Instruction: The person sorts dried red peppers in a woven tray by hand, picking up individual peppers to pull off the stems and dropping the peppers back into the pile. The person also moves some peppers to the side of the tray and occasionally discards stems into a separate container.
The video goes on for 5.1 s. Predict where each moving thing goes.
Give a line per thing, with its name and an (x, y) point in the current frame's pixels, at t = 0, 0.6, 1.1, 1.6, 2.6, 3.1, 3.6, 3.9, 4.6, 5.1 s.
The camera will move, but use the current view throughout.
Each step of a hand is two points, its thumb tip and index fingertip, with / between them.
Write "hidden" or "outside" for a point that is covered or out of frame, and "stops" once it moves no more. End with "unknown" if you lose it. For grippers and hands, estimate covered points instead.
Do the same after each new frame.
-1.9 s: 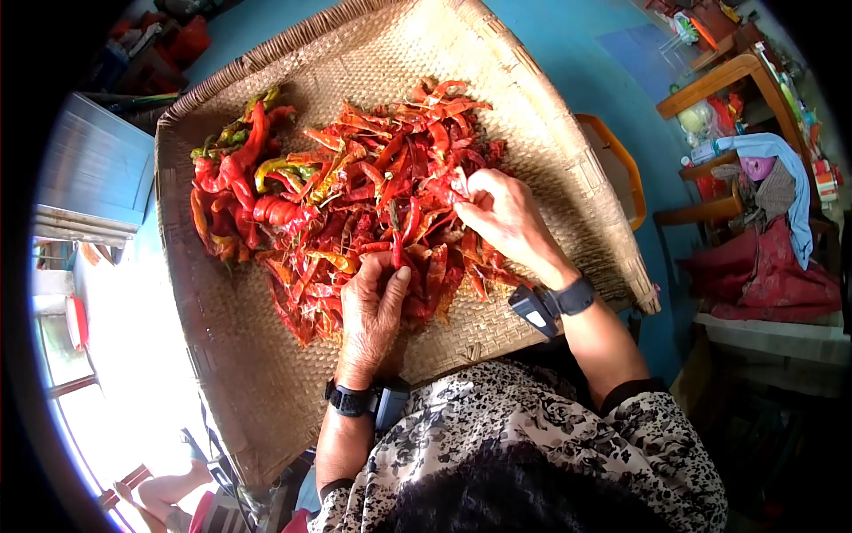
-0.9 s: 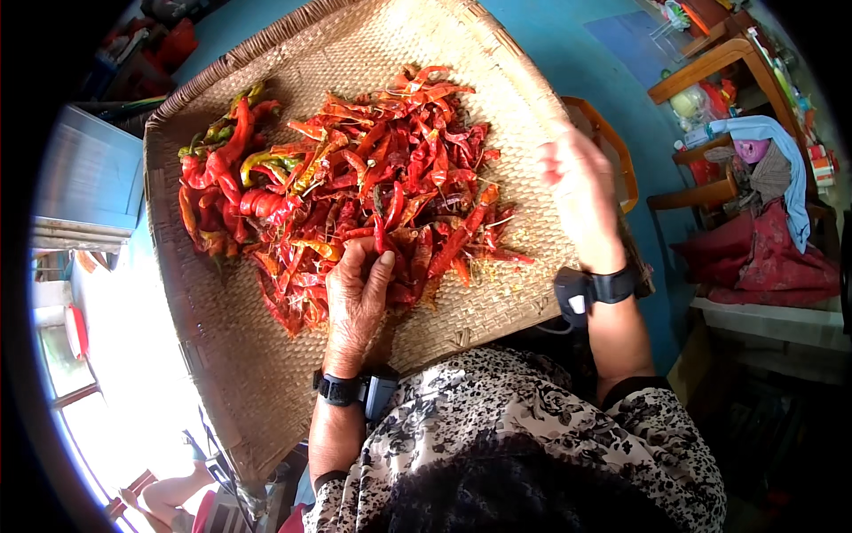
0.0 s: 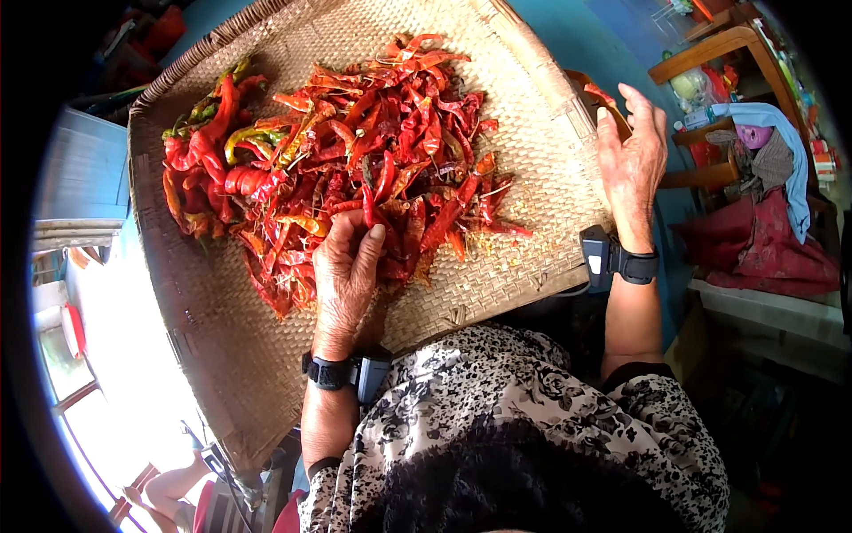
long red dried pepper: (442, 223) (450, 183) hidden hidden hidden hidden hidden hidden hidden hidden
left hand: (379, 224)/(380, 221) (380, 226)/(381, 218) (376, 226)/(378, 217) (380, 223)/(381, 218) (415, 239)/(411, 227) (334, 86)/(314, 65) (356, 101)/(350, 83) (388, 140)/(391, 123) (343, 229)/(338, 211) (338, 233)/(339, 216)
right hand: (614, 103)/(623, 84) (466, 192)/(478, 192) (562, 129)/(542, 127) (484, 194)/(490, 192) (467, 185)/(465, 179) (548, 78)/(573, 40) (393, 76)/(400, 45) (416, 131)/(408, 107) (552, 105)/(538, 98) (475, 138)/(481, 118)

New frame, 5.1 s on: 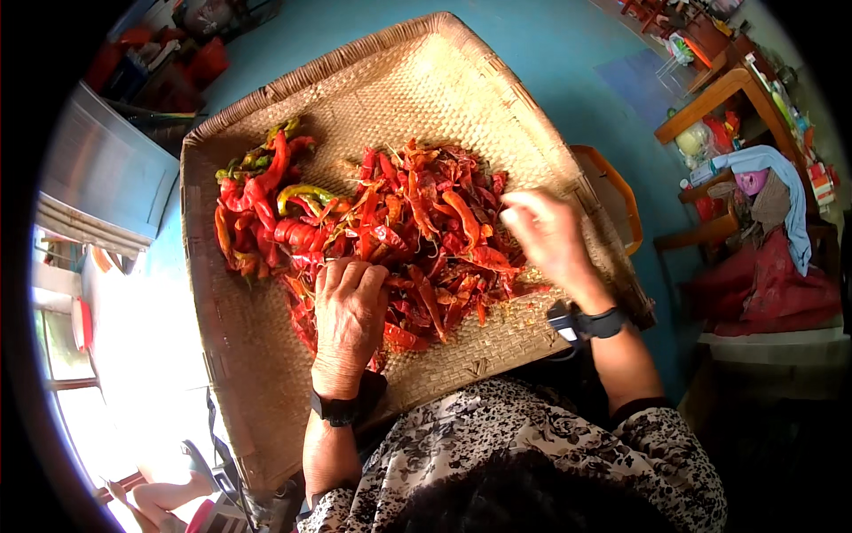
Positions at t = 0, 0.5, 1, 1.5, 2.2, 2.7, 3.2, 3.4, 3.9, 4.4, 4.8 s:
curved orange-red pepper: (463, 215) (489, 202) hidden hidden hidden hidden hidden hidden hidden hidden hidden
long orange-red dried pepper: (418, 208) (418, 208) (418, 208) (420, 195) (526, 175) hidden hidden hidden hidden hidden hidden
narrow red dried pepper: (439, 200) (439, 200) (439, 200) (439, 200) (439, 200) (439, 200) (439, 200) (439, 200) (475, 207) (609, 169) hidden
right hand: (500, 212)/(505, 194) (489, 206)/(490, 212) (534, 170)/(518, 165) (445, 225)/(455, 228) (534, 200)/(528, 201) (571, 186)/(557, 179) (589, 164)/(607, 137) (472, 220)/(495, 232) (492, 219)/(499, 219) (624, 161)/(606, 160) (467, 197)/(484, 183)

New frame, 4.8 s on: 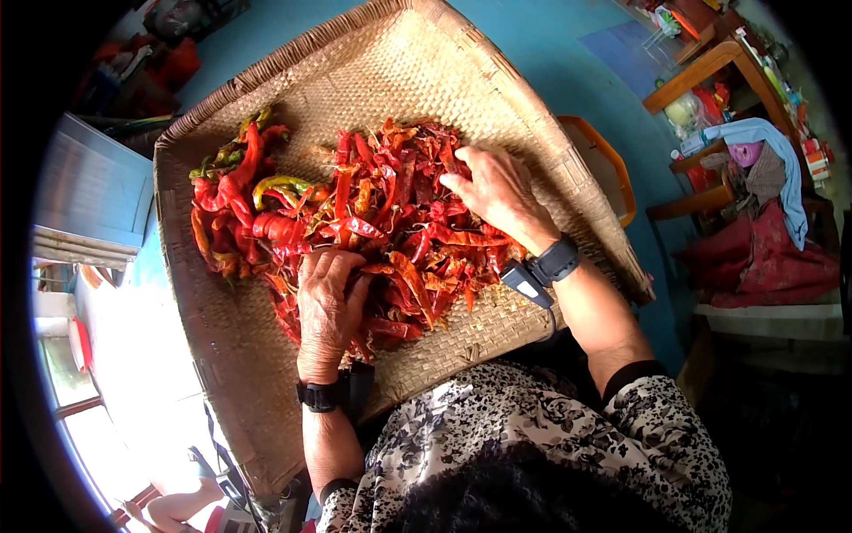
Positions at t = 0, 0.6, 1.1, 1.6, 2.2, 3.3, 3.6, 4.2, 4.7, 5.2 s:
red peppers with long pale stem: hidden (480, 178) (598, 137) hidden hidden hidden hidden hidden hidden hidden
long wrinkled red pepper: (466, 239) (466, 239) (466, 239) (464, 236) (595, 134) hidden hidden hidden hidden hidden
right hand: (447, 176)/(464, 160) (498, 181)/(501, 175) (609, 135)/(607, 138) (468, 245)/(486, 234) (604, 155)/(611, 137) (595, 144)/(603, 135) (503, 163)/(501, 143) (501, 162)/(501, 163) (613, 151)/(626, 133) (504, 196)/(502, 191)

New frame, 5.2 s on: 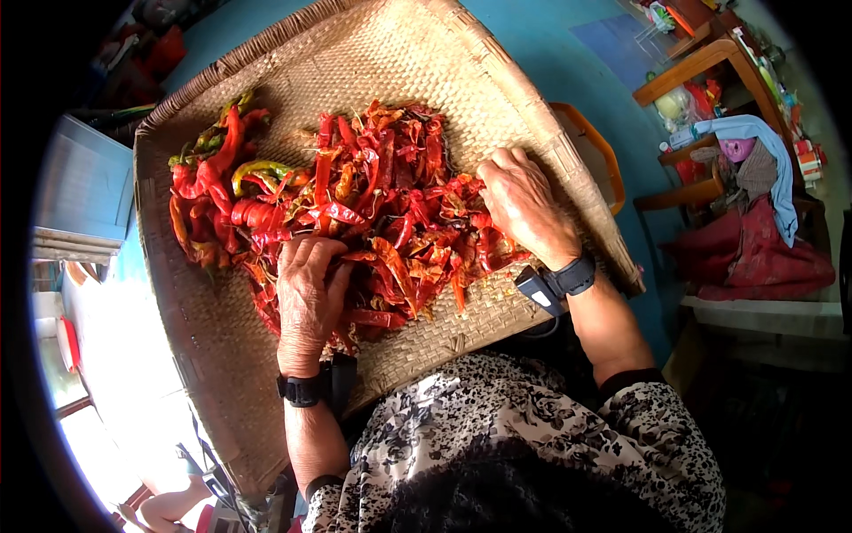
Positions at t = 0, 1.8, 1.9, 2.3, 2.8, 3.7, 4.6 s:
curved red dried pepper: (493, 223) (493, 223) (493, 223) (510, 205) (632, 129) hidden hidden
glossy red pepper: (338, 212) (338, 212) (338, 212) (338, 212) (338, 212) hidden (292, 192)
left hand: (346, 262)/(339, 247) (341, 261)/(338, 245) (342, 260)/(338, 245) (344, 260)/(339, 245) (349, 262)/(344, 243) (312, 262)/(301, 242) (289, 197)/(268, 179)
right hand: (491, 182)/(489, 177) (573, 164)/(580, 149) (559, 174)/(568, 156) (512, 205)/(513, 201) (632, 145)/(632, 134) (454, 183)/(447, 172) (606, 140)/(622, 116)

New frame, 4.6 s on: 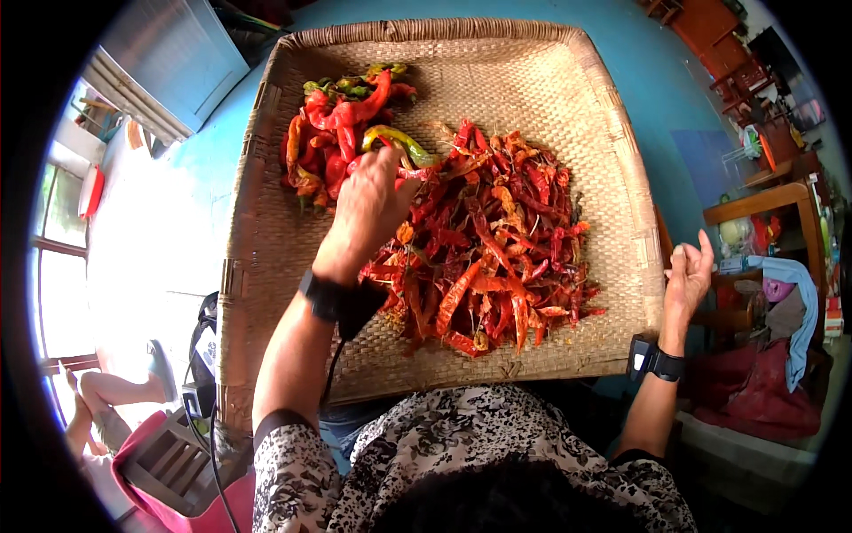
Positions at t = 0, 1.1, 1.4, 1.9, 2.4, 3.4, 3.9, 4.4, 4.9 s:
left hand: (411, 177)/(398, 150) (365, 209)/(367, 180) (371, 224)/(371, 191) (429, 246)/(431, 233) (432, 185)/(423, 161) (445, 263)/(455, 252) (431, 242)/(434, 231) (370, 198)/(372, 179) (344, 216)/(347, 195)
right hand: (680, 245)/(698, 229) (543, 264)/(542, 252) (503, 299)/(505, 250) (500, 259)/(483, 234) (608, 241)/(611, 231) (534, 248)/(533, 241) (612, 238)/(614, 234) (601, 264)/(609, 240) (452, 307)/(445, 302)

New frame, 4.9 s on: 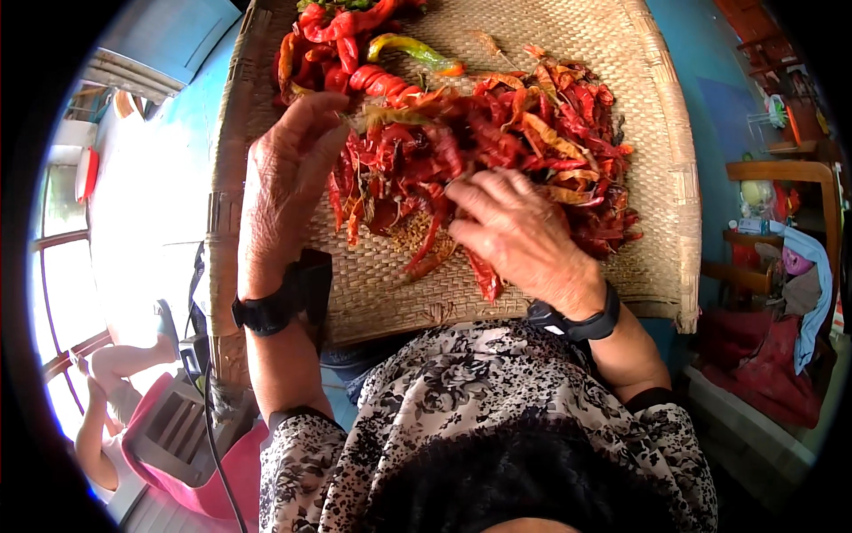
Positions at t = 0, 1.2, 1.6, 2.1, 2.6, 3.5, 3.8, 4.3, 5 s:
left hand: (344, 125)/(348, 102) (475, 145)/(476, 137) (472, 155)/(471, 144) (477, 158)/(477, 145) (488, 151)/(494, 136) (516, 189)/(522, 182) (515, 192)/(522, 183) (518, 191)/(524, 183) (503, 201)/(524, 185)
right hand: (472, 231)/(464, 225) (621, 191)/(625, 174) (633, 129)/(638, 108) (555, 92)/(553, 68) (564, 190)/(563, 170) (711, 188)/(725, 169) (595, 148)/(602, 112) (599, 139)/(611, 115) (712, 163)/(721, 146)

